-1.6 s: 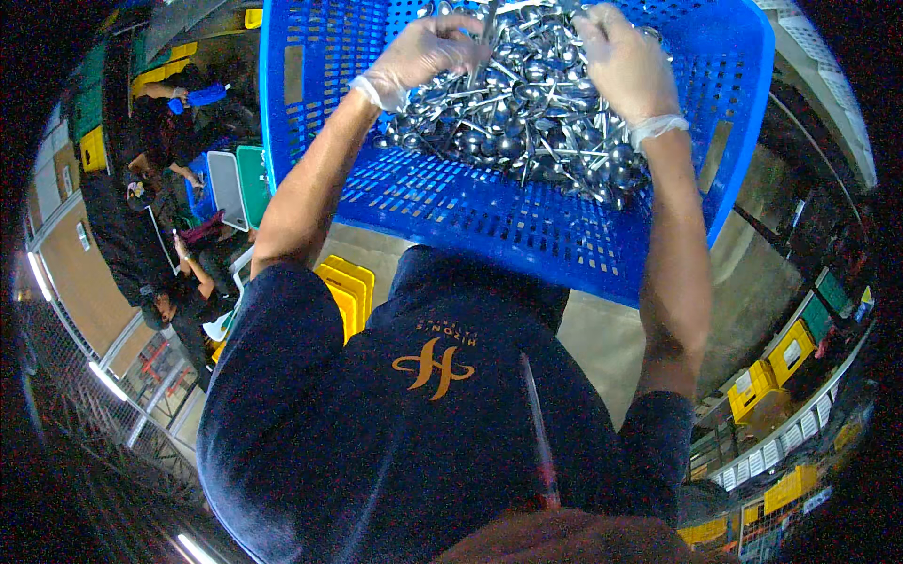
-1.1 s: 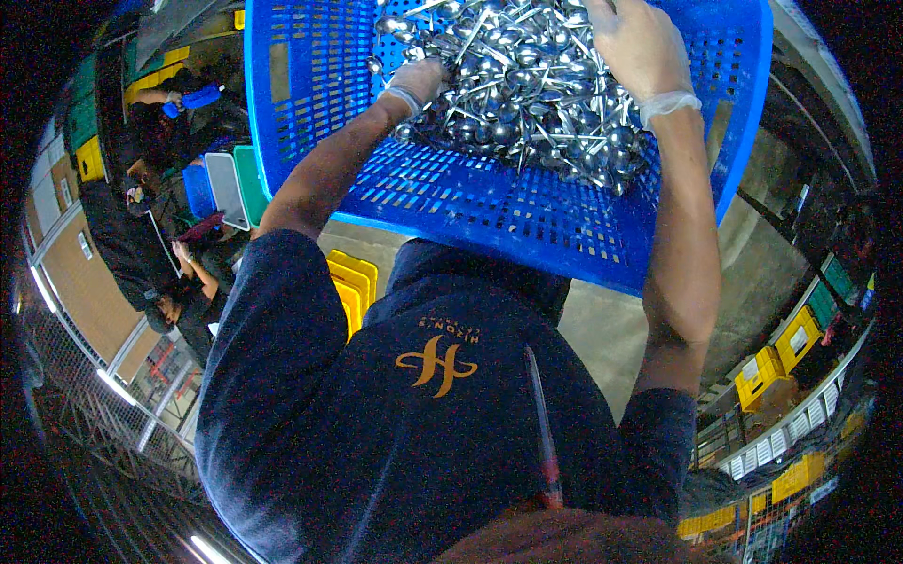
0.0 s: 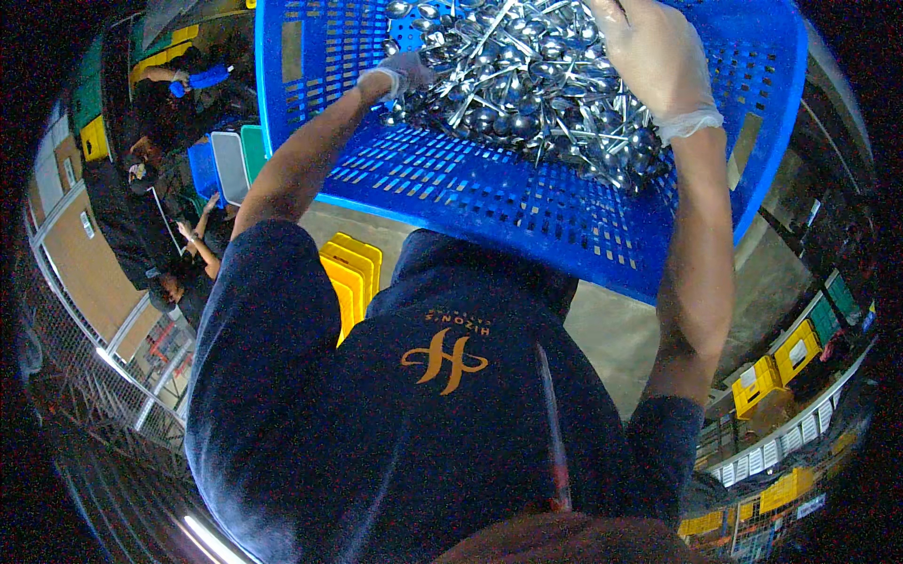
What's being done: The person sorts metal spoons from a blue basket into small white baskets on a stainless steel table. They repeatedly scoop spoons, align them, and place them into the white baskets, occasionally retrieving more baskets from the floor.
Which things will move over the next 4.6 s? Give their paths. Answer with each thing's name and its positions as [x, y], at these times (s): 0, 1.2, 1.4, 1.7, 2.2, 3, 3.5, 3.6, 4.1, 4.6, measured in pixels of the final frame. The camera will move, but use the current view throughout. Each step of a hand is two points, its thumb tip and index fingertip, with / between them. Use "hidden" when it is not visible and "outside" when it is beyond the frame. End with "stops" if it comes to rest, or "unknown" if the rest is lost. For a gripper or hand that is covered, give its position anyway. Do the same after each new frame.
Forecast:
bunch of metal spoons: hidden outside outside outside [567, 2] [527, 12] [493, 27] [498, 20] [548, 7] [579, 16]
left hand: [436, 67]/[423, 63] [542, 11]/[544, 16] [447, 26]/[451, 16] [410, 96]/[403, 92] [381, 63]/[381, 57] [448, 122]/[438, 127] [428, 36]/[433, 41] [451, 16]/[457, 28] [435, 64]/[425, 60] [448, 28]/[462, 37]
right hand: outside/[614, 7] outside outside outside [565, 16]/[580, 9] [545, 27]/[567, 28] [520, 34]/[539, 25] [520, 36]/[537, 24] [558, 23]/[572, 18] outside/[546, 4]

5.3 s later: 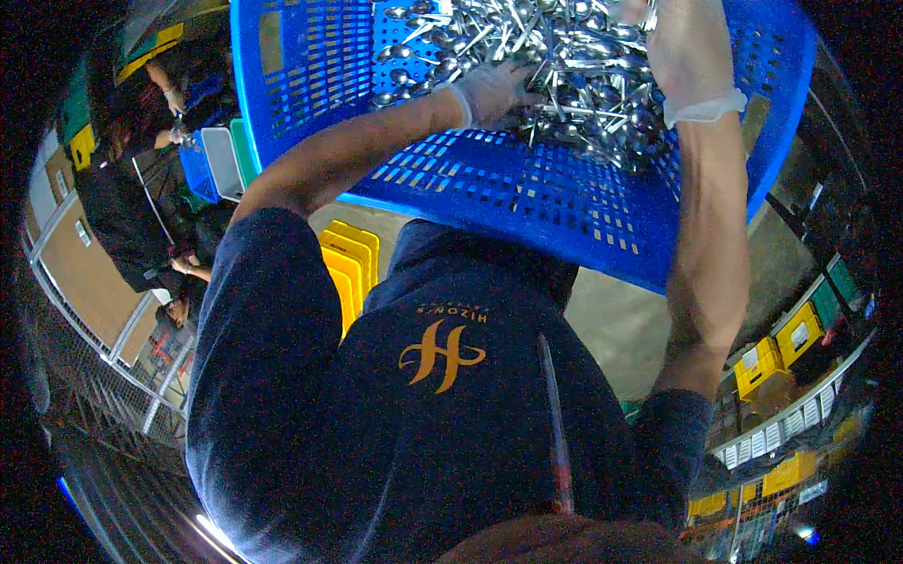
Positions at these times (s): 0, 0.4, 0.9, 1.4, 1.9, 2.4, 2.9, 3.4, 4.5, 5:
bunch of metal spoons: [643, 14] hidden hidden hidden outside outside [737, 348] [666, 358] [765, 312] [705, 354]
left hand: [523, 114]/[551, 99] [423, 81]/[445, 60] [546, 113]/[570, 96] [471, 42]/[481, 29] [427, 104]/[429, 89] [484, 46]/[480, 27] [512, 23]/[508, 21] [524, 24]/[524, 22] [590, 30]/[597, 28] outside
right hand: outside outside outside outside outside [547, 16]/[550, 12] [723, 361]/[714, 358] [657, 360]/[653, 355] [744, 320]/[731, 303] [689, 364]/[685, 340]

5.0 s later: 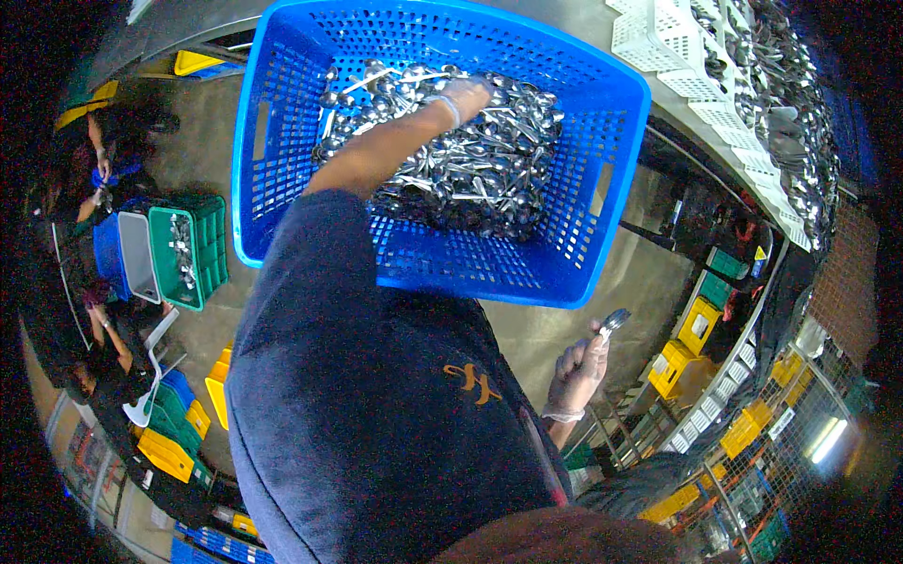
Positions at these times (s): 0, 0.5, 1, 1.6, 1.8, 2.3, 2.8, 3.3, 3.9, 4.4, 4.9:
bunch of metal spoons: [610, 327] [616, 290] [600, 312] [652, 244] [730, 133] hidden hidden hidden hidden hidden hidden
left hand: [478, 96]/[481, 94] [460, 131]/[452, 103] [610, 299]/[607, 281] [551, 258]/[531, 225] [459, 255]/[428, 252] [435, 278]/[392, 297] [432, 282]/[389, 302] [460, 250]/[441, 245] [470, 214]/[457, 211] [439, 196]/[423, 194] [324, 137]/[322, 137]
right hand: [601, 337]/[592, 326] [608, 305]/[593, 298] [603, 324]/[596, 310] [674, 269]/[663, 271] [750, 171]/[731, 165] unknown

